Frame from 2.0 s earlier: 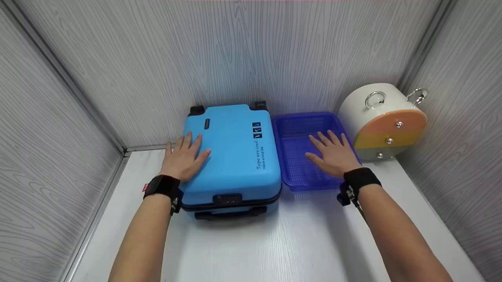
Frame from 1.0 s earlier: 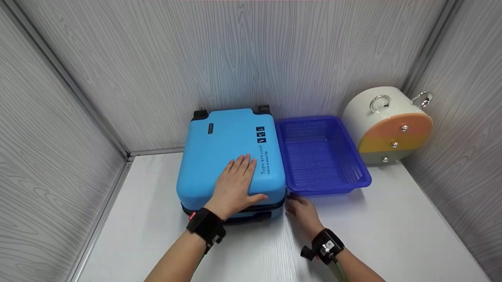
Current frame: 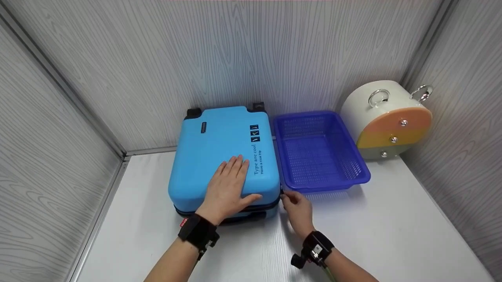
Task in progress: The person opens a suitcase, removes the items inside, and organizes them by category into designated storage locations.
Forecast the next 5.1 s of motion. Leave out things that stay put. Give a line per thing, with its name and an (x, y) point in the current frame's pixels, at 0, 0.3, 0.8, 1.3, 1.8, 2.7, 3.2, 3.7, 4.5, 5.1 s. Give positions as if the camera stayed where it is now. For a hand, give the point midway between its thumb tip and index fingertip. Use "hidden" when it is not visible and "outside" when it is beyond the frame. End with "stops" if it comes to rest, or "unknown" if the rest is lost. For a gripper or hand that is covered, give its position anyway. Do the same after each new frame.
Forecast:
right hand: (279, 191) (283, 197) (278, 208) (272, 211) (274, 209) (266, 214) (253, 217) (228, 219) (238, 191) (237, 180)

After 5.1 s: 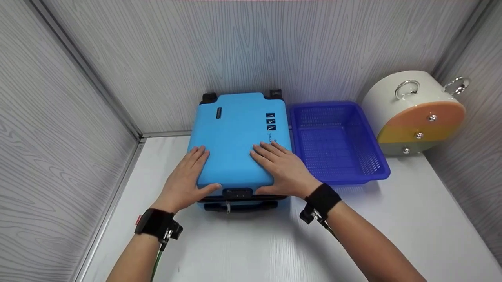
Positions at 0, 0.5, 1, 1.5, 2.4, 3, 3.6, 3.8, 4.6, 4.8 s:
left hand: (211, 164) (206, 172) (228, 206) (220, 205) (198, 205) (182, 198) (177, 179) (177, 172) (175, 140) (196, 144)

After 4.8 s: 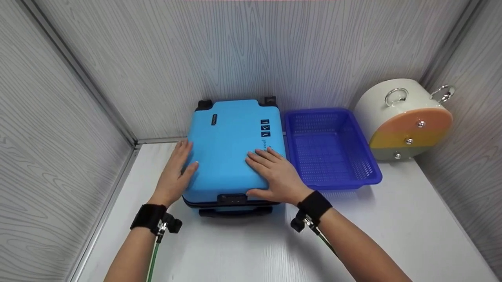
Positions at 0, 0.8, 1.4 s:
light blue hard-shell suitcase: (234, 156) (233, 157) (227, 164)
left hand: (191, 150) (201, 160) (197, 180)
right hand: (243, 171) (271, 151) (268, 150)

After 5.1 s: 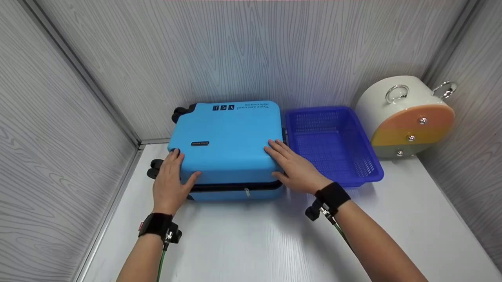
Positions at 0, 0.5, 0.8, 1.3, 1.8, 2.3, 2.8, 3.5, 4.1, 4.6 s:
left hand: (188, 160) (191, 160) (202, 168) (247, 191) (251, 190) (244, 186) (238, 188) (221, 191) (199, 192) (173, 190)

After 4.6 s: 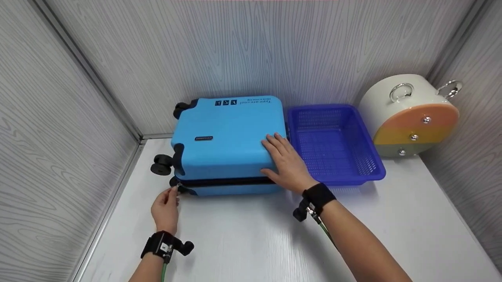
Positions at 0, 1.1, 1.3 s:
left hand: (174, 184) (147, 170) (140, 154)

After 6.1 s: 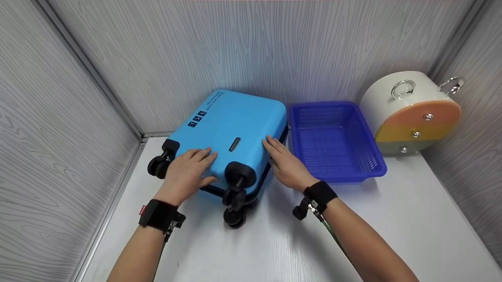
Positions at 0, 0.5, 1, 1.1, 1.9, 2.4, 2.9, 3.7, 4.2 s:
light blue hard-shell suitcase: (228, 147) (236, 144) stops
left hand: (214, 162) (239, 157) (248, 162) (251, 173) (270, 191) (264, 191) (264, 193) (255, 193) (233, 192)

